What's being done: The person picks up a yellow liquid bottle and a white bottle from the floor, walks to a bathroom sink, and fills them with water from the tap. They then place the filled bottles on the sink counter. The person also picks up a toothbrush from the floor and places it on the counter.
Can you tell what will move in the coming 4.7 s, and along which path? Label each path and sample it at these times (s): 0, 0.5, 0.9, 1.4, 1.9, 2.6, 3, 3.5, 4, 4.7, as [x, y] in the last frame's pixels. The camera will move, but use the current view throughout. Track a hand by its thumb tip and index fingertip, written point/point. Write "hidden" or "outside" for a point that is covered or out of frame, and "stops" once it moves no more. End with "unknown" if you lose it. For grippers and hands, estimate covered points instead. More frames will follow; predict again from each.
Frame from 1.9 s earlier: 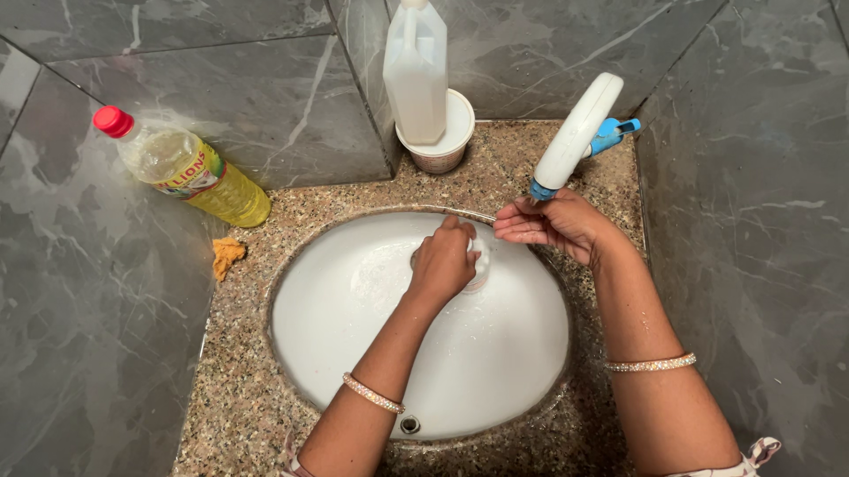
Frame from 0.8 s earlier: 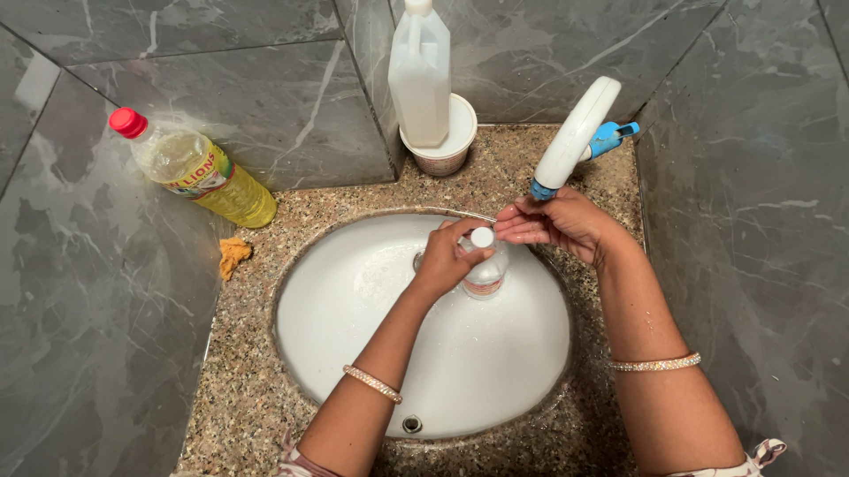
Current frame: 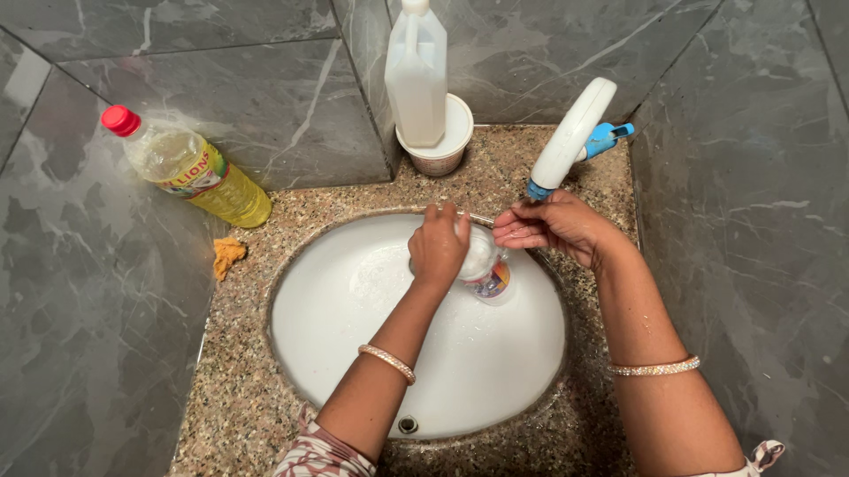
white bottle with purple and red label: [483, 264] [486, 272] [492, 273] [480, 269] [479, 272] [470, 277] [473, 286] [455, 293] [362, 283] [358, 302]
blue tap handle: [606, 136] [606, 136] [606, 136] [606, 136] [606, 136] [612, 118] [610, 132] stops
left hand: [468, 213]/[452, 213] [487, 264]/[475, 240] [494, 244]/[468, 237] [491, 246]/[469, 229] [487, 263]/[474, 245] [485, 288]/[478, 263] [491, 312]/[485, 272] [476, 302]/[461, 274] [387, 277]/[377, 265] [366, 270]/[358, 254]
right hand: [516, 204]/[503, 219] [518, 201]/[503, 217] [514, 206]/[498, 223] [526, 219]/[514, 226] [600, 159]/[622, 149] [601, 119]/[618, 112] [599, 156]/[625, 132] [501, 304]/[496, 292] [475, 304]/[465, 295] [448, 311]/[432, 273]

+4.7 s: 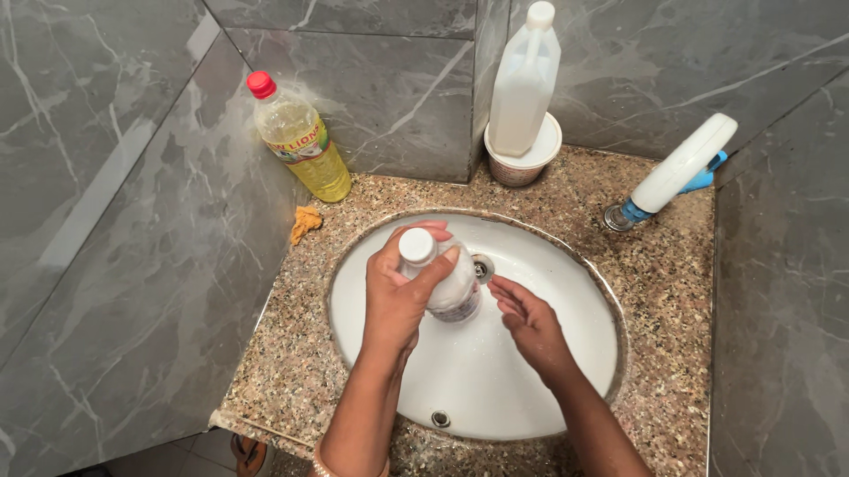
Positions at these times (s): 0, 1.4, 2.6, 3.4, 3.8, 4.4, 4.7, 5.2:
white bottle with purple and red label: [447, 281] [369, 160] [351, 146] stops
left hand: [454, 255]/[447, 239] [363, 118]/[344, 107] [395, 193]/[386, 182] [389, 202]/[385, 172] [418, 269]/[407, 252] [438, 374]/[426, 375] [434, 409]/[377, 315] [328, 464]/[298, 371]
right hand: [504, 316]/[494, 276] [516, 320]/[500, 291] [502, 328]/[483, 306] [504, 330]/[486, 307] [489, 332]/[474, 310] [483, 344]/[490, 339] [424, 393]/[421, 329] [422, 411]/[426, 415]

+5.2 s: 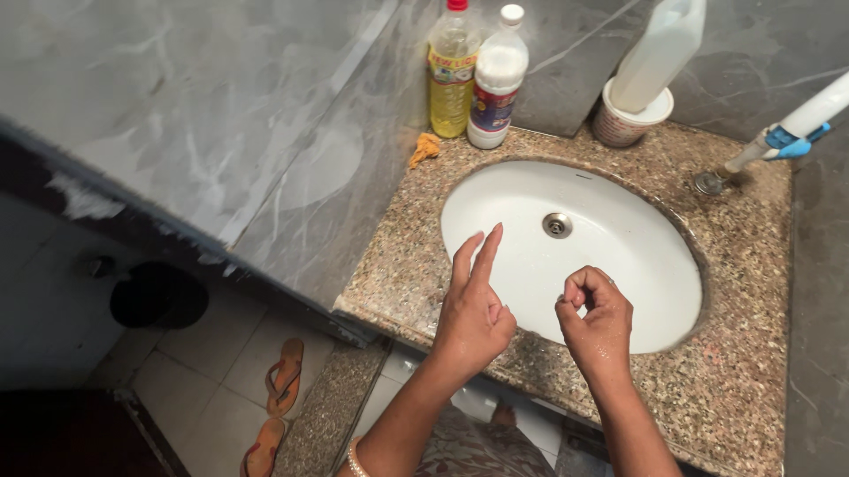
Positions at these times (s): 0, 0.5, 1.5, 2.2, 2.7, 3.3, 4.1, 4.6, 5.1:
left hand: [502, 314]/[492, 228] [518, 383]/[453, 283] outside outside unknown
right hand: [560, 299]/[569, 298] [497, 354]/[505, 280] outside outside outside unknown

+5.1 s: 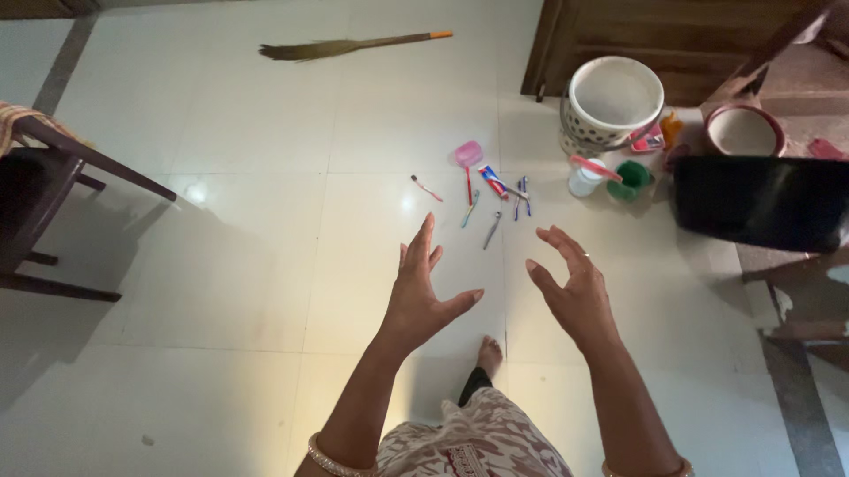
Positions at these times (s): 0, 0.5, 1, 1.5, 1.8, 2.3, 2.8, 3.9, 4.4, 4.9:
pink toothbrush with dark bristles: [427, 188] [427, 188] [427, 188] [427, 188] [427, 188] [427, 188] [427, 188] [425, 187] [423, 180] [418, 168]
left hand: [482, 297]/[426, 214] [451, 202]/[394, 155] [400, 104]/[362, 61] [375, 77]/[368, 64] [378, 79]/[377, 74] [412, 101]/[410, 100] [427, 167]/[425, 165] [422, 205]/[421, 206] [420, 200]/[421, 202] [424, 195]/[421, 198]
right hand: [530, 265]/[541, 232] [499, 172]/[501, 150] [450, 89]/[459, 74] [440, 78]/[450, 70] [443, 64]/[446, 58] [450, 76]/[447, 70] [433, 148]/[433, 146] [432, 205]/[429, 202] [428, 197]/[427, 194] [421, 183]/[417, 178]

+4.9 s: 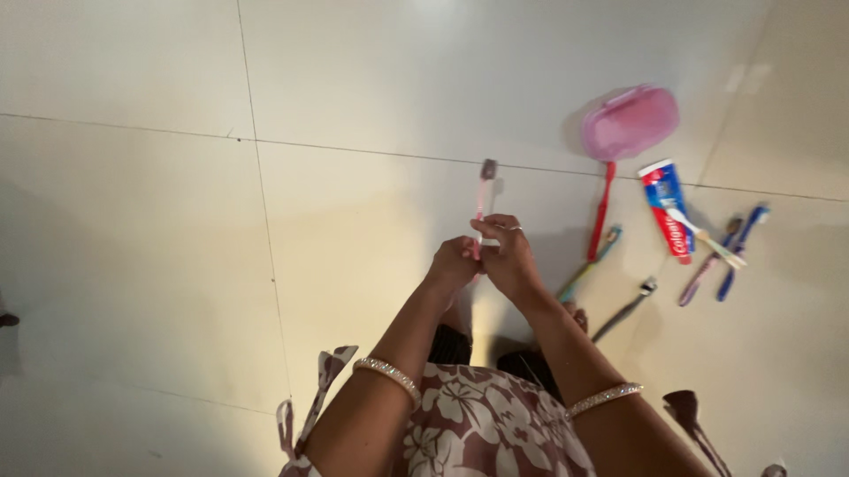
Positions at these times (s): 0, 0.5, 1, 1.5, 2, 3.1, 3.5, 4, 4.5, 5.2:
pink toothbrush with dark bristles: [480, 216] [514, 257] hidden hidden hidden outside outside outside outside outside
left hand: [486, 264]/[478, 255] [515, 316]/[529, 314] outside unknown
right hand: [484, 252]/[472, 224] [518, 310]/[504, 258] unknown

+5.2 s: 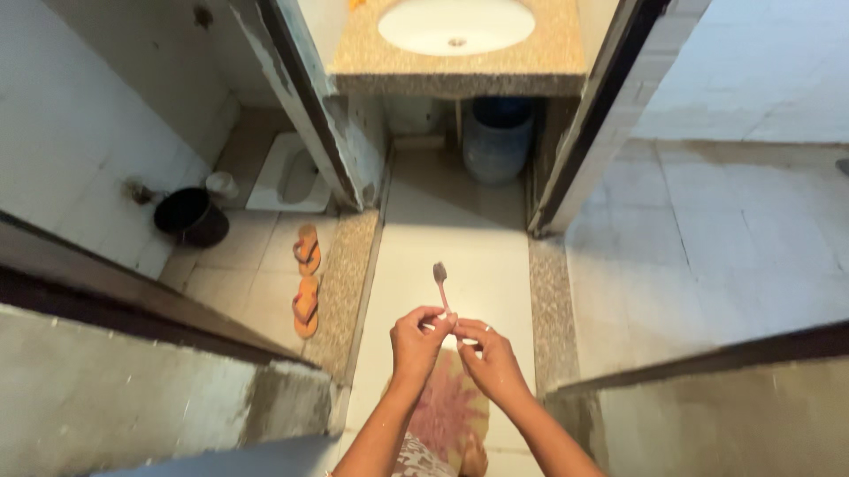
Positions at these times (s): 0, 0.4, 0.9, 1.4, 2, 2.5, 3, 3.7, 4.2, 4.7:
pink toothbrush with dark bristles: [448, 311] [431, 218] [381, 85] [386, 6] outside outside outside stops
left hand: [453, 317]/[443, 312] [435, 224]/[431, 229] [383, 91]/[380, 98] [389, 12]/[385, 16] outside outside outside outside outside [370, 32]/[362, 27]
right hand: [462, 346]/[452, 329] [446, 251]/[436, 236] [413, 132]/[405, 116] [413, 43]/[407, 30] outside outside outside outside outside [372, 35]/[365, 31]

